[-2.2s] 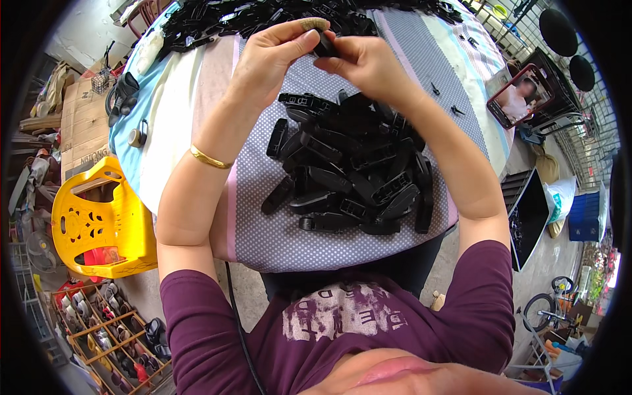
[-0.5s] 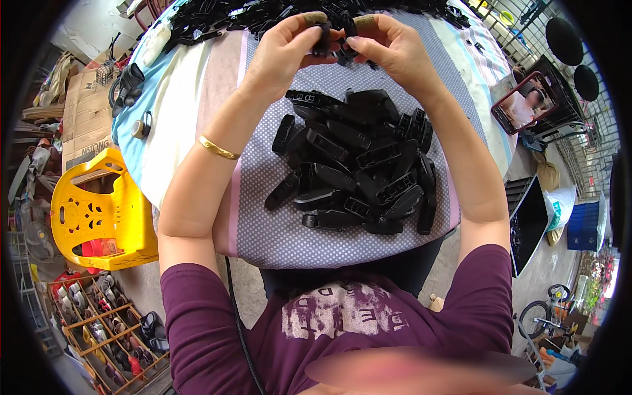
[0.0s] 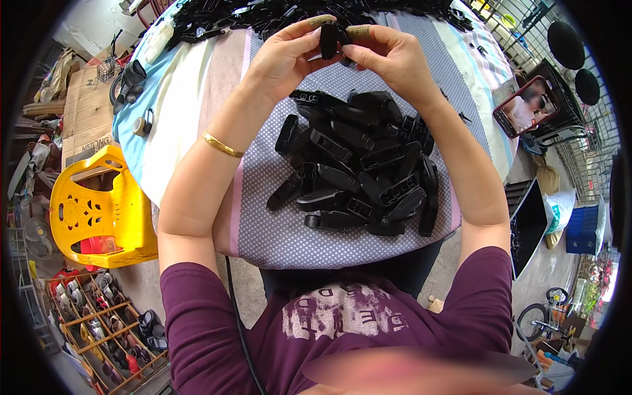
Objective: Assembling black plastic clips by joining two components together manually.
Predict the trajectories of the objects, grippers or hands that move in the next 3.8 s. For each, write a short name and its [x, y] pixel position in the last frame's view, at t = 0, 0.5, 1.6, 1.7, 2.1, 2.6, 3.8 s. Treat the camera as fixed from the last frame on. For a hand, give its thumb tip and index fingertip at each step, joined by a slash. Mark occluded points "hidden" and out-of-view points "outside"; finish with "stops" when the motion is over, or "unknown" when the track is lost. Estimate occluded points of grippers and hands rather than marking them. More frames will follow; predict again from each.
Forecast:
black plastic clip part: hidden hidden [336, 40] [321, 45] [314, 46] [323, 44] hidden
left hand: [317, 31]/[330, 19] [333, 32]/[336, 20] [321, 40]/[324, 41] [310, 34]/[316, 36] [307, 35]/[314, 36] [312, 35]/[321, 27] [336, 44]/[344, 33]
right hand: [347, 52]/[344, 37] [341, 51]/[346, 35] [344, 44]/[345, 40] [329, 42]/[329, 39] [351, 57]/[356, 47] [344, 46]/[340, 39] [347, 48]/[342, 35]

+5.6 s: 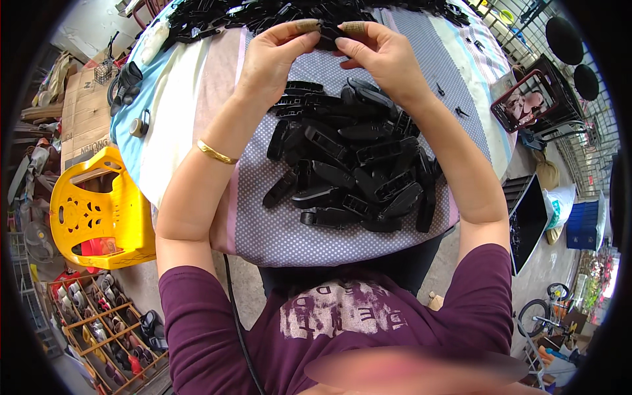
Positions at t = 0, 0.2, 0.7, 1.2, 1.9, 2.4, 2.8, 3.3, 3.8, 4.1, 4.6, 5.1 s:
black plastic clip part: hidden hidden hidden hidden [385, 59] [372, 53] hidden hidden hidden hidden hidden hidden
black plastic clip part: hidden hidden hidden hidden hidden hidden [381, 38] [344, 37] [342, 45] [336, 49] [339, 49] hidden
left hand: [315, 39]/[313, 21] [303, 33]/[299, 10] [304, 33]/[298, 6] [318, 38]/[318, 7] [347, 53]/[344, 10] [351, 101]/[356, 63] [333, 65]/[332, 40] [319, 42]/[322, 35] [323, 50]/[322, 34] [320, 41]/[322, 30] [310, 34]/[319, 18] [354, 81]/[363, 67]
right hand: [338, 42]/[334, 31] [336, 45]/[332, 35] [330, 53]/[331, 37] [324, 64]/[323, 48] [388, 65]/[387, 46] [376, 63]/[374, 49] [364, 32]/[370, 27] [352, 36]/[340, 28] [344, 37]/[327, 37] [337, 42]/[330, 38] [327, 61]/[328, 52] [373, 32]/[366, 20]

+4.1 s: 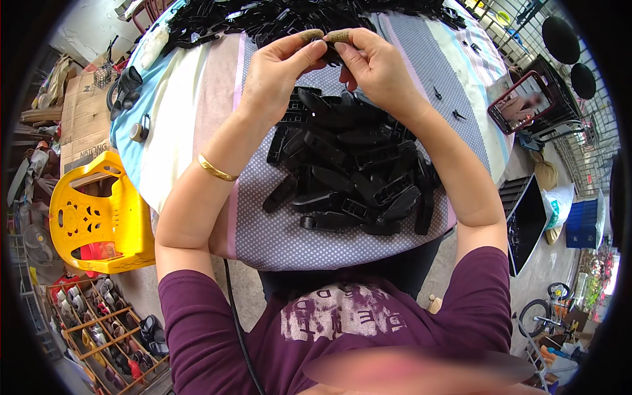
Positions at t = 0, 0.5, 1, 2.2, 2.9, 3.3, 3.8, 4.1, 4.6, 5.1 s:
black plastic clip part: hidden hidden hidden hidden hidden hidden hidden hidden [256, 52] [313, 36]
black plastic clip part: hidden hidden hidden hidden hidden hidden hidden hidden [334, 52] [328, 34]
left hand: [319, 47]/[321, 35] [309, 40]/[318, 24] [353, 86]/[361, 72] [324, 54]/[327, 40] [323, 51]/[326, 39] [325, 48]/[331, 36] [314, 39]/[327, 24] [348, 102]/[359, 74] [260, 49]/[253, 45] [312, 37]/[322, 27]
right hand: [335, 48]/[329, 44] [326, 66]/[327, 58] [370, 37]/[364, 24] [360, 45]/[356, 36] [351, 38]/[345, 35] [347, 50]/[342, 37] [330, 69]/[328, 52] [325, 73]/[324, 61] [336, 52]/[332, 44] [346, 49]/[339, 30]

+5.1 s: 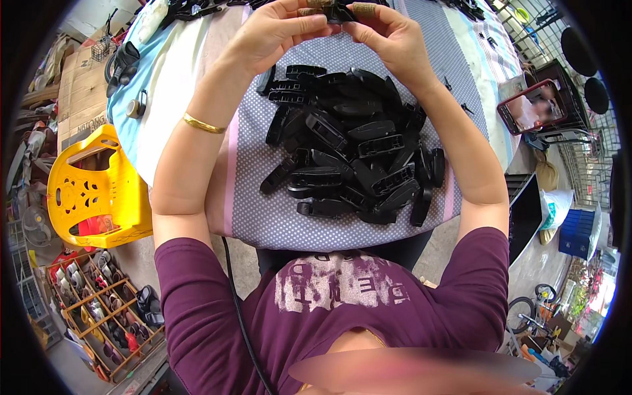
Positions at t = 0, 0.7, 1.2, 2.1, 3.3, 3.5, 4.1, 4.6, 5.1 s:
black plastic clip part: [327, 14] [338, 17] [349, 28] hidden hidden hidden hidden hidden hidden
black plastic clip part: [344, 14] [351, 17] [355, 33] hidden hidden hidden hidden hidden hidden
black plastic clip part: hidden hidden hidden [306, 16] [343, 35] [351, 39] [344, 27] [349, 15] [348, 24]
black plastic clip part: hidden hidden hidden [369, 32] [390, 21] [400, 21] [363, 32] [356, 19] [354, 29]
left hand: [326, 15]/[337, 6] [326, 11]/[331, 1] [337, 20]/[348, 10] [303, 18]/[314, 8] [336, 25]/[349, 21] [340, 26]/[353, 22] [339, 21]/[346, 9] [336, 9]/[344, 0] [334, 16]/[343, 4]
right hand: [361, 31]/[355, 10] [352, 29]/[355, 14] [339, 49]/[338, 36] [373, 33]/[365, 16] [400, 23]/[382, 13] [394, 16]/[389, 3] [364, 20]/[356, 10] [352, 26]/[357, 12] [344, 46]/[345, 35]

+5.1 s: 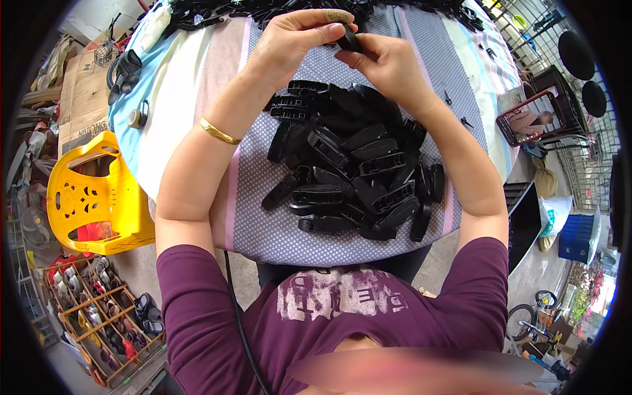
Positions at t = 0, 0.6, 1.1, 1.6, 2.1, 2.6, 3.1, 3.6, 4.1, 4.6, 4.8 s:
black plastic clip part: [348, 39] [359, 83] hidden hidden hidden hidden hidden hidden hidden hidden hidden
black plastic clip part: hidden hidden [335, 32] [328, 18] [318, 15] [324, 24] [329, 20] [338, 16] hidden hidden hidden
black plastic clip part: hidden hidden [375, 32] [359, 13] [328, 17] [335, 29] [337, 27] hidden hidden hidden hidden
left hand: [334, 31]/[343, 18] [362, 103]/[372, 80] [328, 30]/[344, 21] [328, 24]/[334, 8] [314, 14]/[323, 5] [318, 21]/[322, 9] [312, 9]/[325, 1] [332, 23]/outside [356, 66]/[365, 39] [314, 36]/[311, 20] [316, 42]/[306, 27]
right hand: [344, 61]/[345, 50] [356, 37]/[356, 22] [374, 40]/[373, 27] [367, 14]/[359, 9] [338, 17]/[328, 13] [338, 19]/[329, 19] [319, 37]/[325, 36] [325, 35]/[319, 28] [369, 24]/[366, 11] [350, 40]/[358, 33] [359, 32]/[361, 22]

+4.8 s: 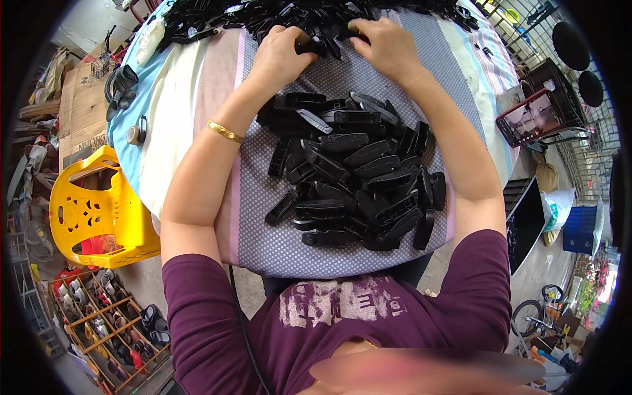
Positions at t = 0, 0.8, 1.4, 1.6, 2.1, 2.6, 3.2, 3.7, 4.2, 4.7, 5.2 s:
black plastic clip part: [310, 46] [322, 36] [326, 28] [327, 28] hidden hidden hidden hidden hidden hidden hidden
black plastic clip part: [354, 36] [332, 40] [336, 34] [336, 34] hidden hidden hidden hidden hidden hidden hidden
black plastic clip part: hidden hidden hidden hidden hidden [325, 61] [312, 34] [313, 22] [323, 29] [319, 30] hidden
black plastic clip part: hidden hidden hidden hidden [340, 41] [354, 26] [329, 35] [329, 31] [332, 33] [327, 35] hidden
left hand: [310, 52]/[299, 36] [321, 36]/[322, 27] [315, 25]/[326, 12] [310, 24]/[320, 12] [335, 57]/[333, 54] [341, 66]/[324, 51] [320, 48]/[314, 30] [318, 31]/[318, 19] [316, 27]/[318, 17] [308, 23]/[315, 12] [325, 56]/[323, 44]
right hand: [353, 39]/[354, 28] [333, 33]/[324, 25] [319, 54]/[313, 39] [320, 50]/[315, 36] [333, 50]/[331, 37] [352, 35]/[342, 15] [329, 40]/[325, 24] [330, 39]/[327, 23] [327, 40]/[327, 26] [321, 47]/[316, 36] [321, 38]/[321, 18]

